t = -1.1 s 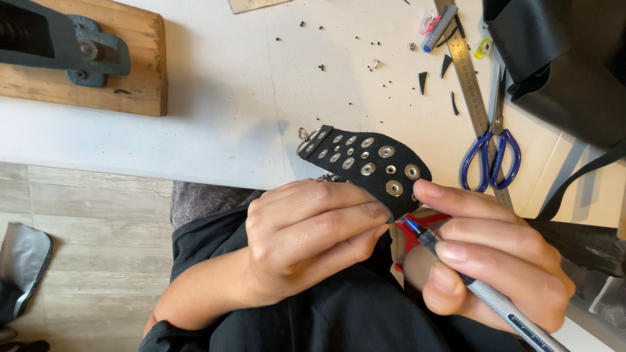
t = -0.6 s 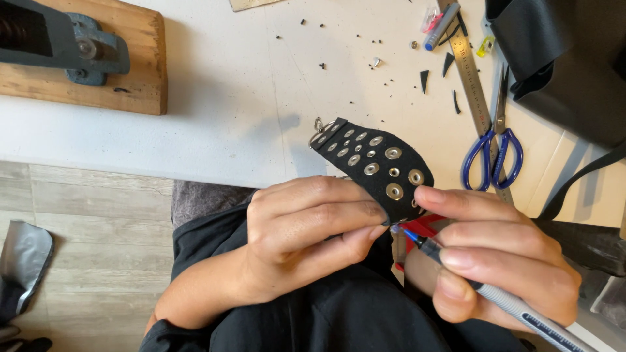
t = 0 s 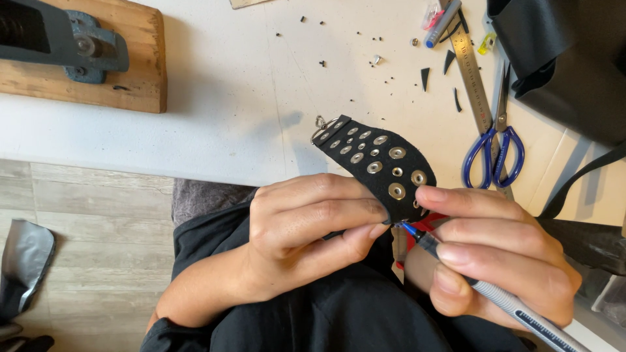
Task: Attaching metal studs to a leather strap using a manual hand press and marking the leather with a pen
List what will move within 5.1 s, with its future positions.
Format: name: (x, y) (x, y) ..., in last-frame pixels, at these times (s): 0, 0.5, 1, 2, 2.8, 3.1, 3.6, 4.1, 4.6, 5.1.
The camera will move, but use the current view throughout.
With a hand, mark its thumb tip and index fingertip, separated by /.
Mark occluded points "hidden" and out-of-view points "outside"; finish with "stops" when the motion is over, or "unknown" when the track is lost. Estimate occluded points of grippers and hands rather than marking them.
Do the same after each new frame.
black studded leather strap: (389, 168) (390, 168) (396, 163) (397, 166) (349, 159) (362, 161) (368, 162) (328, 179) (324, 183) (321, 160)
gray pen with blue tip: (489, 290) (493, 289) (470, 242) (494, 245) (514, 71) (479, 55) (453, 64) stops
left hand: (381, 227)/(386, 214) (384, 226)/(386, 214) (375, 206)/(384, 193) (371, 201)/(381, 187) (329, 170)/(327, 150) (331, 174)/(339, 163) (313, 174)/(344, 152) (319, 178)/(324, 168) (308, 210)/(306, 139) (266, 165)/(266, 157)
right hand: (444, 280)/(456, 252) (447, 278)/(459, 249) (394, 217)/(435, 233) (396, 220)/(475, 249) (502, 66)/(512, 48) (491, 69)/(484, 20) (412, 171)/(416, 166) (347, 208)/(370, 135) (343, 174)/(347, 165) (380, 156)/(391, 156)

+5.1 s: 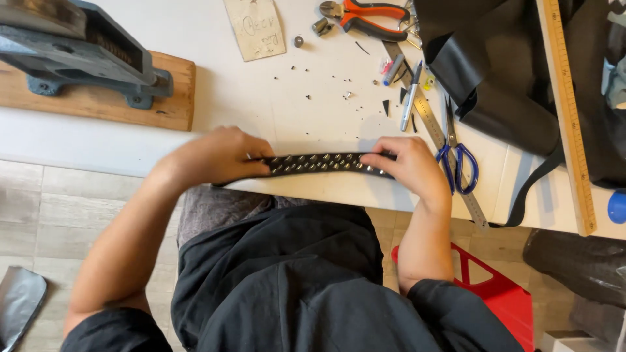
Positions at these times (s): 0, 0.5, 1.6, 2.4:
black studded leather strap: (315, 163) (335, 144) (314, 130) (314, 130)
small round metal press die: (298, 42) (298, 42) (298, 23) hidden
dark cylindrical metal press die: (322, 26) (322, 26) (323, 27) outside
left hand: (271, 169)/(270, 165) (277, 123)/(276, 96) (301, 46)/(298, 30) (315, 24)/outside
right hand: (362, 159)/(372, 160) (428, 75)/(424, 67) (318, 39)/(319, 24) outside

